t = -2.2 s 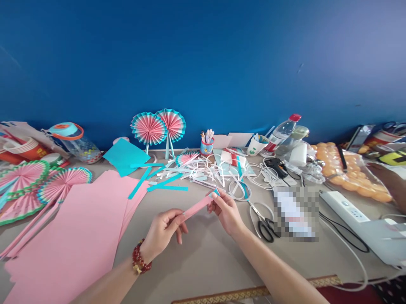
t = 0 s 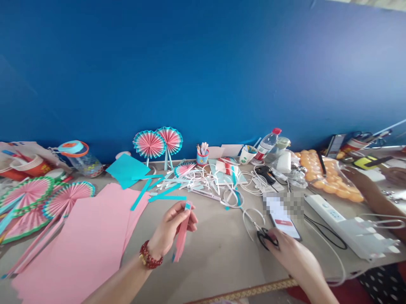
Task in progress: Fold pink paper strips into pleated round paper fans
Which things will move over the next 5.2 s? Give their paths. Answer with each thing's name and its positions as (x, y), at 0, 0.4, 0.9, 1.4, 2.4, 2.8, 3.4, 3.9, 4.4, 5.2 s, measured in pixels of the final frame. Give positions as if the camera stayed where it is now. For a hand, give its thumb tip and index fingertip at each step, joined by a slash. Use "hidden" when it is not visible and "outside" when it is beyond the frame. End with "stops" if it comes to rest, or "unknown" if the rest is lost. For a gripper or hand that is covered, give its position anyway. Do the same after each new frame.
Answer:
pleated pink paper strip with teal ends: (182, 231) (178, 232) (176, 225) (178, 225) (179, 226) (180, 227) (182, 227) (182, 228) (184, 232) (178, 220)
black-handled scissors: (261, 233) (240, 230) (208, 226) (205, 229) (205, 232) (204, 233) (205, 233) (205, 233) (207, 230) (195, 225)
left hand: (189, 209)/(193, 208) (188, 209)/(192, 212) (186, 216)/(190, 221) (189, 220)/(192, 226) (189, 223)/(193, 232) (189, 225)/(195, 234) (192, 226)/(199, 236) (193, 227)/(199, 237) (193, 226)/(196, 237) (170, 205)/(169, 197)

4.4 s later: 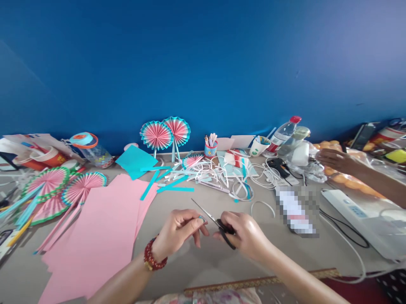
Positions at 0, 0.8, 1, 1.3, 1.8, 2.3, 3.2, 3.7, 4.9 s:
pleated pink paper strip with teal ends: (193, 224) (187, 212) (194, 213) (197, 217) (191, 236) (188, 216) stops
black-handled scissors: (217, 223) (204, 217) (209, 210) (212, 203) (221, 198) (217, 221) stops
left hand: (203, 219)/(206, 229) (179, 197)/(178, 189) (197, 224)/(196, 200) (194, 220)/(204, 215) (203, 217)/(204, 218) (197, 210)/(200, 213) (199, 215)/(202, 217) (199, 215)/(202, 220) (200, 215)/(203, 222)
right hand: (215, 232)/(228, 232) (199, 230)/(203, 223) (201, 224)/(205, 217) (208, 209)/(207, 214) (205, 210)/(211, 205) (213, 232)/(222, 228) (216, 240)/(228, 230) (215, 239)/(230, 233) (212, 235)/(228, 233)

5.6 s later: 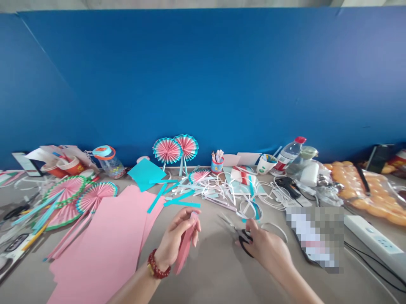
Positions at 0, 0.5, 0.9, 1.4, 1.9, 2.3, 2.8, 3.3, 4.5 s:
pleated pink paper strip with teal ends: (187, 241) (183, 244) (185, 236) (189, 235) (194, 229) (195, 226) (202, 234) (208, 224) (206, 220)
left hand: (194, 217)/(199, 214) (189, 213)/(189, 217) (183, 209)/(183, 209) (192, 218)/(193, 203) (192, 216)/(199, 209) (198, 221)/(202, 215) (205, 229)/(210, 233) (200, 225)/(209, 227) (203, 226)/(206, 235)
right hand: (243, 240)/(248, 234) (244, 239)/(246, 236) (189, 242)/(191, 237) (197, 228)/(194, 227) (196, 232)/(198, 222) (195, 236)/(197, 221) (206, 218)/(209, 226) (215, 208)/(215, 216) (209, 214)/(210, 219)

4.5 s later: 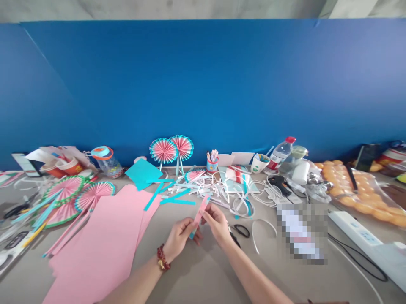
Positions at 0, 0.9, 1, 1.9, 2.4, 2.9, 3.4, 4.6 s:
left hand: (196, 221)/(199, 230) (194, 220)/(194, 220) (197, 228)/(196, 220) (195, 219)/(195, 226) (192, 216)/(193, 223) (192, 216)/(193, 221) (192, 217)/(193, 222) (200, 229)/(199, 224)
right hand: (202, 210)/(203, 215) (196, 216)/(197, 216) (197, 214)/(199, 216) (198, 214)/(199, 215) (196, 218)/(196, 217) (197, 218)/(196, 218) (196, 218)/(196, 220) (199, 215)/(202, 213)

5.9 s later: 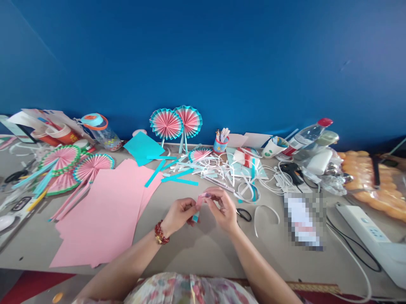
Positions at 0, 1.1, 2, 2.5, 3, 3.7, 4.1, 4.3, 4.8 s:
left hand: (202, 205)/(197, 212) (195, 199)/(196, 211) (201, 210)/(200, 205) (197, 204)/(199, 199) (196, 202)/(199, 199) (196, 200)/(195, 206) (194, 201)/(191, 212) stops
right hand: (209, 200)/(207, 195) (205, 202)/(203, 199) (208, 202)/(204, 199) (204, 209)/(196, 208) (202, 211)/(194, 211) (207, 203)/(206, 202) (208, 201)/(209, 200) (205, 206)/(204, 204) (203, 208)/(201, 206)

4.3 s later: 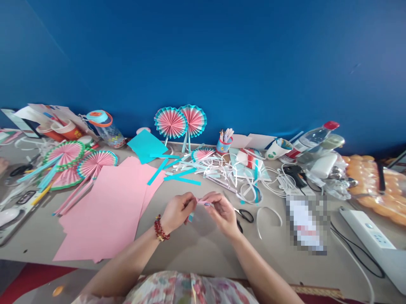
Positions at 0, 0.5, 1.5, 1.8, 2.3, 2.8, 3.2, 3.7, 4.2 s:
left hand: (196, 201)/(193, 210) (197, 202)/(193, 210) (196, 199)/(195, 210) (201, 204)/(201, 211) (202, 210)/(199, 212) (199, 204)/(199, 208) (198, 203)/(199, 208) (197, 202)/(200, 205) (198, 201)/(199, 205)
right hand: (208, 206)/(207, 204) (206, 208)/(204, 205) (204, 208)/(202, 205) (214, 197)/(214, 193) (212, 200)/(209, 197) (206, 207)/(199, 207) (205, 209)/(198, 210) stops

